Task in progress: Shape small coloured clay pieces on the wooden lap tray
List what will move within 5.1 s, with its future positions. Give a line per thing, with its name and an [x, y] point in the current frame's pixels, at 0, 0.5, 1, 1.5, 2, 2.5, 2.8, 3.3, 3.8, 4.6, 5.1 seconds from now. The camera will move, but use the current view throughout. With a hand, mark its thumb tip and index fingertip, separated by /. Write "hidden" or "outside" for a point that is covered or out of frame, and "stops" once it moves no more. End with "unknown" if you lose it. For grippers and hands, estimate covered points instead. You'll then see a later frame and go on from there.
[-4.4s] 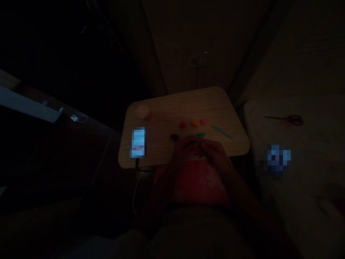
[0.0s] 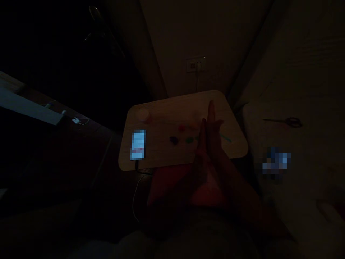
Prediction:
left hand: [187, 133]/[200, 120] [192, 136]/[202, 120] [194, 134]/[206, 120] [185, 129]/[208, 126] [194, 134]/[200, 129] [196, 140]/[197, 143] [196, 142]/[198, 140] [197, 142]/[202, 139] [198, 142]/[201, 144] [199, 142]/[201, 142] [196, 144]/[196, 146]
right hand: [215, 126]/[211, 102] [206, 123]/[208, 103] [199, 132]/[208, 108] [226, 115]/[220, 107] [197, 144]/[197, 141] [196, 147]/[192, 145] [198, 147]/[196, 148] [197, 146]/[195, 145] [198, 146]/[196, 146] [196, 145]/[197, 146] [197, 150]/[193, 148]

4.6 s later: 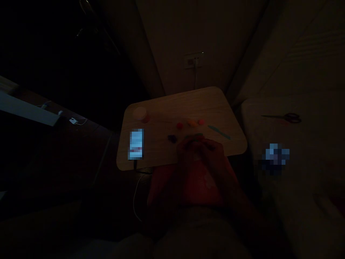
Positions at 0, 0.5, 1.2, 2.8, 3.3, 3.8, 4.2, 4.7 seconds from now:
left hand: [197, 140]/[199, 139] [194, 142]/[194, 143] [195, 142]/[195, 144] [203, 146]/[203, 139] [225, 146]/[232, 144] [197, 139]/[202, 124] [212, 152]/[218, 141] [191, 135]/[191, 137]
right hand: [195, 143]/[195, 144] [196, 148]/[191, 146] [195, 145]/[194, 144] [207, 149]/[207, 119] [215, 142]/[215, 111] unknown

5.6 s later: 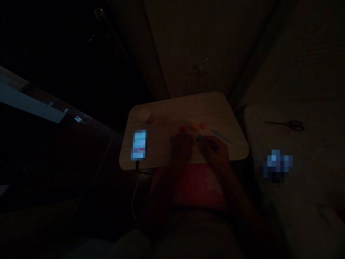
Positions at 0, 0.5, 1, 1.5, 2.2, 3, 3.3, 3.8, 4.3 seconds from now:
thin green clay stem: [199, 140] [198, 141] [198, 142] [200, 144] [198, 143] [193, 146] [195, 145] [195, 138] [195, 135]
left hand: [191, 142]/[192, 141] [196, 143]/[195, 136] [203, 143]/[192, 137] [204, 145]/[194, 139] unknown

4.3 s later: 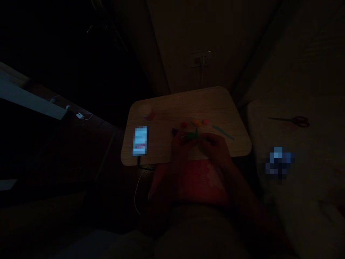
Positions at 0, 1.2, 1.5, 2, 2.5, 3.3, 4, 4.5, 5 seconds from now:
dark purple clay piece: [175, 132] [175, 132] [175, 132] [175, 132] [175, 132] [175, 133] [194, 135] [195, 137] [196, 136]
green clay leaf: hidden [197, 136] [202, 137] [200, 138] [200, 138] [204, 135] [200, 129] stops
green clay leaf: [190, 135] [193, 137] [198, 132] [196, 135] [196, 136] [200, 133] [195, 126] stops
thin green clay stem: [196, 132] [201, 133] [206, 132] [202, 134] [202, 134] [206, 130] [205, 128] hidden hidden
right hand: [198, 141]/[197, 140] [199, 141]/[199, 140] [200, 137]/[201, 139] [198, 138]/[199, 140] [197, 141]/[198, 142] [205, 137]/[206, 135] [203, 134]/[200, 130] [204, 136]/[198, 131] [206, 137]/[197, 133]

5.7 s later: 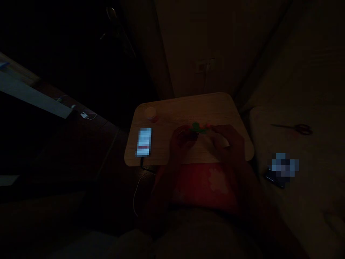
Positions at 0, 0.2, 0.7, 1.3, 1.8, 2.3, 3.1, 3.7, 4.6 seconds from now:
dark purple clay piece: [194, 135] [187, 132] [171, 126] [172, 130] stops
green clay leaf: [198, 130] [191, 126] [174, 121] [178, 130] stops
green clay leaf: [195, 127] [188, 123] [172, 118] [177, 126] stops
thin green clay stem: [203, 132] [195, 127] [178, 120] hidden hidden hidden hidden hidden hidden
pink clay ball: [208, 126] [208, 126] [208, 126] [208, 126] [208, 126] [208, 126] [209, 127] [210, 127] [201, 137]
left hand: [196, 141]/[186, 127] [190, 137]/[181, 125] [173, 128]/[168, 125] [167, 133]/[168, 130] [167, 137]/[165, 129] [181, 147]/[183, 150] [208, 145]/[211, 148] [206, 143]/[208, 145] [208, 141]/[208, 133]
right hand: [213, 138]/[209, 128] [216, 138]/[212, 132] [214, 146]/[209, 144] [214, 147]/[209, 146] [213, 148]/[209, 147] [215, 147]/[212, 146] [208, 129]/[207, 128] [208, 127]/[205, 124] [202, 134]/[201, 140]

